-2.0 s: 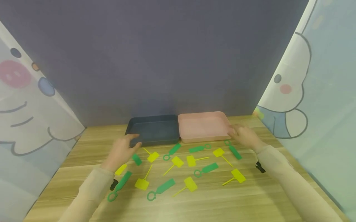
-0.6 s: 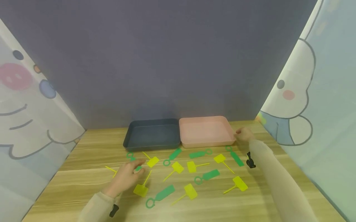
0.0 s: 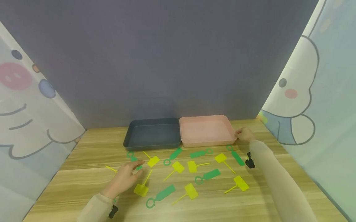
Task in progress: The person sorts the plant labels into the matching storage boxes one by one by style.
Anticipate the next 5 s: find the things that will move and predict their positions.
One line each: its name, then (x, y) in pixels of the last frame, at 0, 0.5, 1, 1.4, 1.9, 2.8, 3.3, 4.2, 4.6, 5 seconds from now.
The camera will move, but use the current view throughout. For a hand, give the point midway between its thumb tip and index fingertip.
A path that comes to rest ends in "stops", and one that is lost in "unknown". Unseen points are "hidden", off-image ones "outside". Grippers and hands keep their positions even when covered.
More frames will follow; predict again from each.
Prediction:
yellow T-shaped plant label: (119, 173) (119, 173) (119, 173) (119, 172) (119, 172) (120, 170) (130, 164) (191, 147) (205, 142) (209, 138)
left hand: (141, 169) (122, 162) (107, 169) (108, 173) (107, 175) (108, 173) (118, 167) (182, 148) (193, 141) (199, 139)

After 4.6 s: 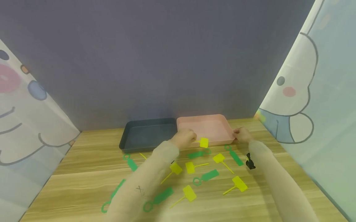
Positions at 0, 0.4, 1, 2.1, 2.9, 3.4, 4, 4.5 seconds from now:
yellow T-shaped plant label: (203, 142) (207, 139) (201, 133) (198, 137) stops
left hand: (191, 142) (196, 140) (196, 139) (192, 137) (181, 137) (171, 145) (151, 157) (144, 163)

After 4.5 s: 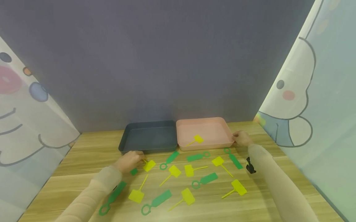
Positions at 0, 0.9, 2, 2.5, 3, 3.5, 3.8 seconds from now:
yellow T-shaped plant label: (149, 165) (148, 165) (153, 165) (170, 163) (194, 149) (200, 131) hidden
left hand: (142, 165) (141, 166) (144, 166) (162, 164) (187, 150) (192, 139) unknown

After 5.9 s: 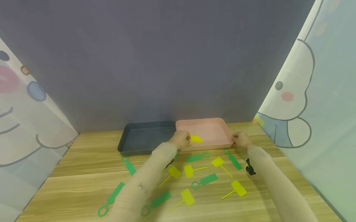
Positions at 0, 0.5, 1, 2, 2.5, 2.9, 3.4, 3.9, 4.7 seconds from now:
yellow T-shaped plant label: (137, 196) (137, 196) (137, 196) (137, 196) (136, 197) (137, 189) (138, 188) (144, 180) (156, 166)
left hand: (190, 142) (187, 140) (172, 154) (142, 189) stops

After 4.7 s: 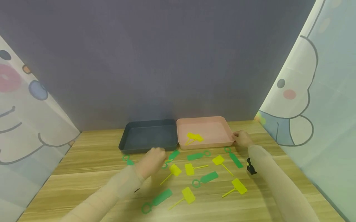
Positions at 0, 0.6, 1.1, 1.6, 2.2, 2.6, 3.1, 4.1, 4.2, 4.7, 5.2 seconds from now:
yellow T-shaped plant label: (156, 165) (184, 146) hidden hidden hidden hidden hidden hidden hidden hidden (187, 143)
left hand: (162, 164) (194, 147) (206, 144) (202, 143) (201, 144) (198, 144) (198, 146) (194, 143) (194, 143) (191, 141) (186, 144)

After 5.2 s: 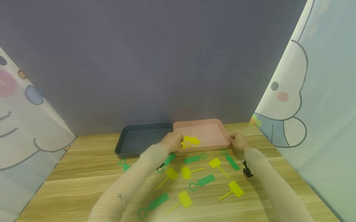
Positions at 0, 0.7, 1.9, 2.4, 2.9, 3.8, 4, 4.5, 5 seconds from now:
yellow T-shaped plant label: (171, 175) (171, 175) (171, 174) (171, 177) (172, 178) (175, 176) (178, 172) (190, 153) (196, 139)
left hand: (183, 146) (172, 169) (160, 186) (159, 184) (162, 184) (159, 182) (163, 178) (179, 157) (186, 143)

